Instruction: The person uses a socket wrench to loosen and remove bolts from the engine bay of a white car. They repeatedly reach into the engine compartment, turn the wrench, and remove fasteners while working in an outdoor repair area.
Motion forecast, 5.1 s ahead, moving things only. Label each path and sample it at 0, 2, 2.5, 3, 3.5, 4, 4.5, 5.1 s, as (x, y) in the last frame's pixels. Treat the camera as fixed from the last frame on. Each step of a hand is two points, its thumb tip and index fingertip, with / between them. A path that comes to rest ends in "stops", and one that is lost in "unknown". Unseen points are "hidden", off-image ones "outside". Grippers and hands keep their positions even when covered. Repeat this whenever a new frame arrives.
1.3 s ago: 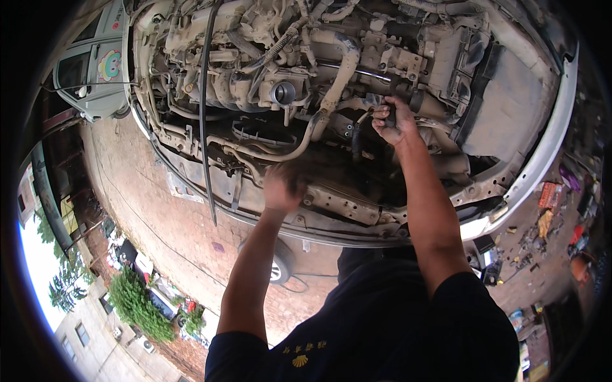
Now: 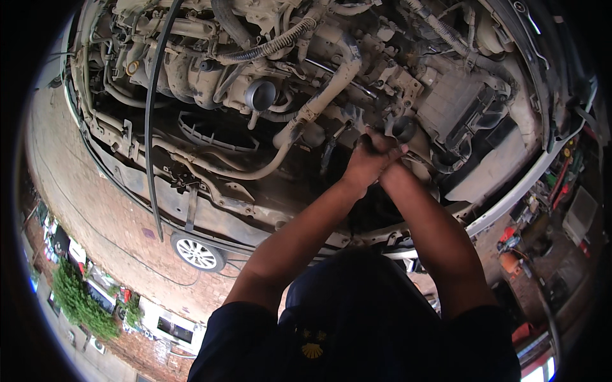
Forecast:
ratchet wrench with black grip: (373, 139) (369, 132) (365, 126) (363, 135) (359, 131) (365, 129) (360, 135) (354, 127)
left hand: (398, 150)/(377, 140) (371, 177)/(365, 151) (273, 200)/(273, 189) (275, 201)/(274, 191) (272, 204)/(274, 192) (273, 203)/(274, 190) (269, 201)/(268, 191) (264, 197)/(262, 185)
right hand: (362, 130)/(360, 131) (354, 136)/(348, 135) (348, 131)/(342, 139) (363, 123)/(365, 130) (347, 134)/(346, 141) (340, 145)/(340, 148) (333, 153)/(334, 150) (335, 140)/(332, 143)

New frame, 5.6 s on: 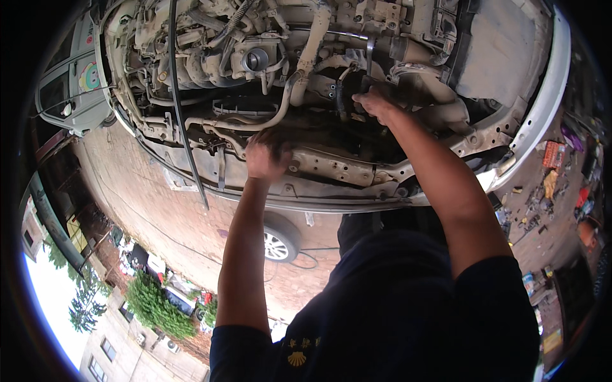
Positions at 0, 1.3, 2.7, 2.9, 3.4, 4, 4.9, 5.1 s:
ratchet wrench with black grip: (368, 73) (364, 98) (515, 229) (514, 232) (478, 210) (473, 205) (474, 201) (478, 202)
steel extension bar with socket: (340, 34) (344, 61) (465, 110) (465, 132) (445, 130) (435, 126) stops
dusty wiring harness: (352, 59) hidden (347, 65) (343, 70) (350, 52) (349, 59) (353, 58) (357, 60)
left hand: (286, 149)/(284, 139) (283, 147)/(282, 139) (345, 78)/(335, 76) (332, 79)/(328, 81) (326, 55)/(328, 57) (370, 64)/(376, 68) (360, 68)/(361, 67) (362, 69)/(364, 67)
right hand: (348, 92)/(351, 94) (359, 93)/(355, 106) (496, 279)/(482, 265) (496, 282)/(484, 269) (458, 254)/(457, 245) (453, 253)/(454, 239) (455, 247)/(457, 235) (462, 246)/(462, 237)

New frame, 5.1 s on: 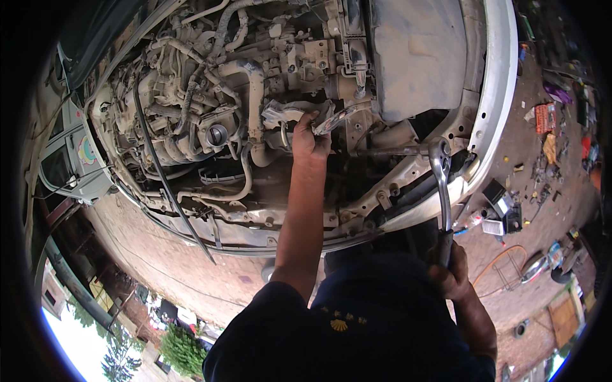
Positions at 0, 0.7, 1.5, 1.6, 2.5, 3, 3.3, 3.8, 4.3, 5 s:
ratchet wrench with black grip: (447, 220) (436, 207) (346, 170) (338, 162) (320, 139) (316, 145) (313, 142) (332, 144) (330, 142) (323, 120)
steel extension bar with socket: (389, 152) (381, 148) (318, 128) (311, 126) (297, 118) (297, 118) (295, 118) (280, 114) (290, 110) (307, 105)
dusty wiring harness: (299, 111) (296, 95) stops
left hand: (312, 114)/(313, 110) (313, 104)/(321, 108) (293, 192)/(288, 186) (292, 193)/(288, 189) (296, 201)/(288, 195) (293, 204)/(287, 203) (292, 202)/(285, 199) (299, 206)/(291, 203) (298, 208)/(291, 205) (284, 196)/(281, 196)
right hand: (433, 269)/(436, 257) (422, 252)/(422, 243) (335, 174)/(336, 182) (329, 163)/(329, 175) (321, 130)/(322, 143) (318, 136)/(316, 148) (310, 137)/(310, 147) (328, 150)/(331, 155) (328, 141)/(335, 142) (323, 123)/(323, 129)

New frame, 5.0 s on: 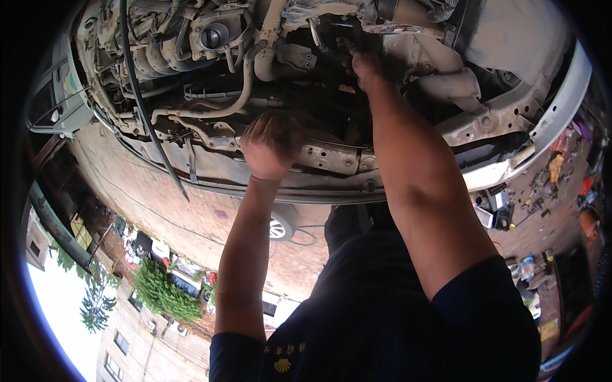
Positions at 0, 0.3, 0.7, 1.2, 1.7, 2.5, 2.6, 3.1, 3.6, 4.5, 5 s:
ratchet wrench with black grip: (352, 48) (348, 47) (343, 60) (359, 66) (352, 66) (344, 74) (343, 75) (351, 72) (342, 67) (374, 95) (460, 244)
steel extension bar with socket: (337, 26) (338, 26) (329, 35) (339, 35) (331, 36) (323, 38) (324, 38) (325, 33) (332, 40) (356, 54) (399, 132)
left hand: (291, 122)/(287, 121) (289, 116)/(283, 114) (297, 119)/(292, 115) (313, 126)/(303, 115) (307, 126)/(303, 112) (313, 136)/(304, 122) (314, 138)/(304, 124) (315, 137)/(306, 122) (306, 130)/(298, 123) (306, 108)/(295, 103) (307, 158)/(273, 139)
right hand: (351, 51)/(348, 57) (338, 65)/(336, 64) (351, 82)/(348, 72) (354, 67)/(354, 77) (343, 68)/(342, 74) (338, 78)/(339, 81) (337, 81)/(342, 83) (343, 74)/(347, 77) (336, 72)/(336, 78) (352, 89)/(353, 94) (434, 244)/(444, 240)

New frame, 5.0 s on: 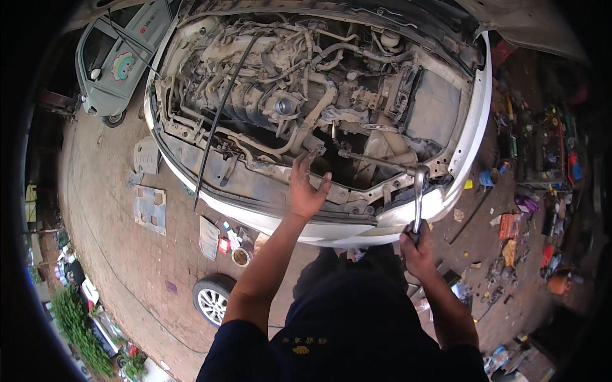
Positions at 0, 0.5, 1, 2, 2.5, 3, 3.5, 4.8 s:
ratchet wrench with black grip: (418, 212) (400, 297) (351, 338) (258, 217) (251, 185) (259, 195) stops
steel extension bar with socket: (377, 161) (341, 251) (285, 262) (235, 312) (270, 301) (263, 248) (377, 236) (426, 194)
left hand: (329, 174)/(318, 155) (311, 229)/(303, 230) (266, 261)/(264, 261) (227, 307)/(230, 305) (269, 302)/(268, 295) (270, 249)/(273, 244) (379, 244)/(374, 240) (423, 198)/(426, 185)
right hand: (403, 237)/(409, 232) (396, 293)/(398, 288) (357, 335)/(360, 306) (272, 216)/(271, 204) (248, 190)/(250, 177) (295, 199)/(303, 181) (384, 345)/(384, 346) (364, 277)/(362, 278)

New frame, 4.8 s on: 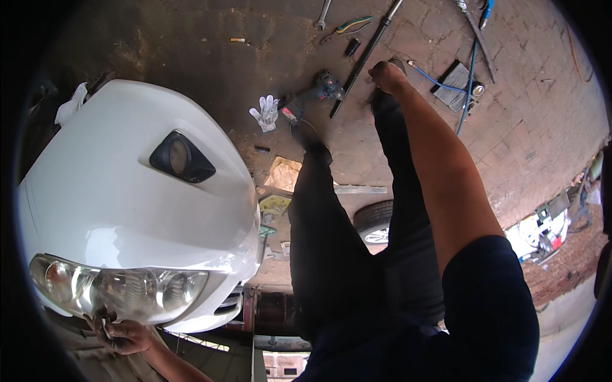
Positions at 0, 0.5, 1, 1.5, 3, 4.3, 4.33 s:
steel extension bar with socket: (105, 329) (113, 316) (124, 299) (154, 342) outside hidden hidden
L-shaped steel wrench bar: (395, 8) (383, 0) hidden hidden outside hidden hidden
long black pipe: (358, 69) (362, 67) (554, 278) outside outside (223, 367) (222, 363)
left hand: (109, 328)/(97, 317) (107, 328)/(97, 319) (118, 289)/(108, 284) (155, 348)/(145, 337) outside (225, 324)/(219, 321) (225, 322)/(219, 318)
right hand: (367, 76)/(372, 73) (369, 55)/(377, 60) (464, 67)/(475, 89) (478, 373)/(483, 333) outside outside outside

